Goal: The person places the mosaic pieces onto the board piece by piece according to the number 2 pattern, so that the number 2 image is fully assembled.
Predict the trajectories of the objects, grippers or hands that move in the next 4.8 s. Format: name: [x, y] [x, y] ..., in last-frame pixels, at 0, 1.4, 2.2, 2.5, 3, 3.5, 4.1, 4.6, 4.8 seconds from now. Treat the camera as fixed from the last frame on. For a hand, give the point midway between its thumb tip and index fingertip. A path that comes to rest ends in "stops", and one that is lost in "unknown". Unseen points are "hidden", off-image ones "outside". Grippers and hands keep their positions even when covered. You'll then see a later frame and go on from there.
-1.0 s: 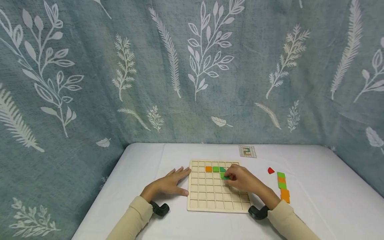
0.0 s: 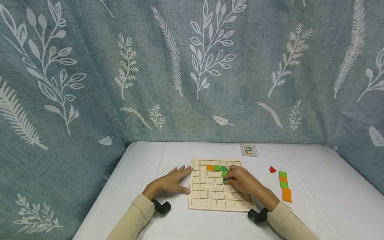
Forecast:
light green square tile: [283, 174] [283, 174] [283, 174] [283, 175] [283, 174] [282, 174] [282, 173] [276, 169] [271, 169]
right hand: [228, 178] [258, 167] [284, 172] [284, 173] [284, 174] [283, 174] [282, 172] [276, 170] [270, 169]

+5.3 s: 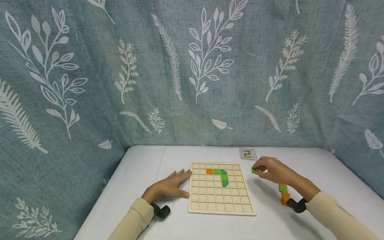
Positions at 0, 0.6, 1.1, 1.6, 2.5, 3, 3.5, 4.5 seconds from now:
light green square tile: [255, 171] [237, 173] [224, 177] [218, 181] stops
right hand: [256, 171] [239, 173] [226, 177] [221, 180] [220, 183] [220, 182] [223, 176] [267, 167]

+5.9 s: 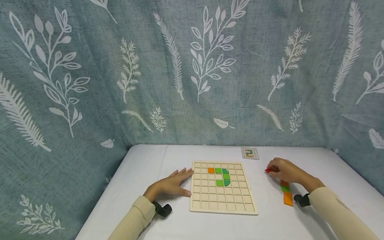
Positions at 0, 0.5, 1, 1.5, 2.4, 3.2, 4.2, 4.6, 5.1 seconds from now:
red quarter-circle tile: [269, 170] [254, 170] [233, 173] [221, 176] [212, 183] stops
right hand: [269, 172] [255, 171] [235, 174] [224, 177] [215, 182] [215, 183] [216, 182] [228, 177] [265, 180]

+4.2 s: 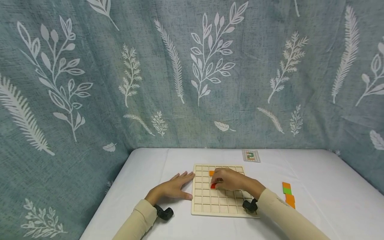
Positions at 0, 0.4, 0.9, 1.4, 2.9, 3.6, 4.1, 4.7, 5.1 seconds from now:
light green square tile: [287, 191] [287, 191] [287, 191] [287, 191] [286, 191] [280, 187] [268, 183] [250, 182] [234, 183]
right hand: [217, 184] [229, 179] [266, 182] [288, 186] [287, 190] [282, 187] [269, 182] [252, 180] [236, 182]

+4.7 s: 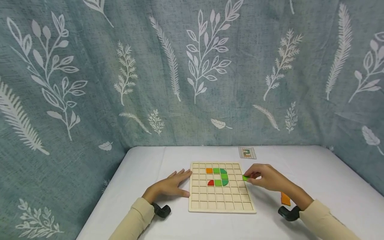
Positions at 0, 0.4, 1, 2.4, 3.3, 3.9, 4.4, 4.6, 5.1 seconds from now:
light green square tile: [246, 178] [230, 180] [215, 184] [210, 189] stops
right hand: [248, 177] [233, 178] [218, 183] [214, 187] [213, 189] [218, 184] [241, 175] [253, 172] [278, 173]

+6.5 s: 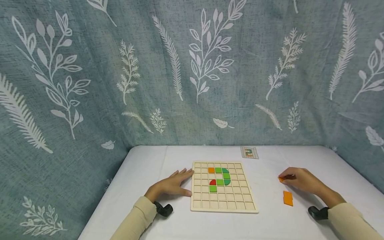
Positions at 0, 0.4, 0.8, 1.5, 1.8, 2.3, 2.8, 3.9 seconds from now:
orange square tile: [281, 179] [281, 179] [281, 179] [275, 176] [269, 175] [262, 176] [255, 179] [230, 185]
right hand: [281, 178] [281, 178] [280, 178] [274, 175] [269, 174] [263, 175] [255, 177] [232, 184]

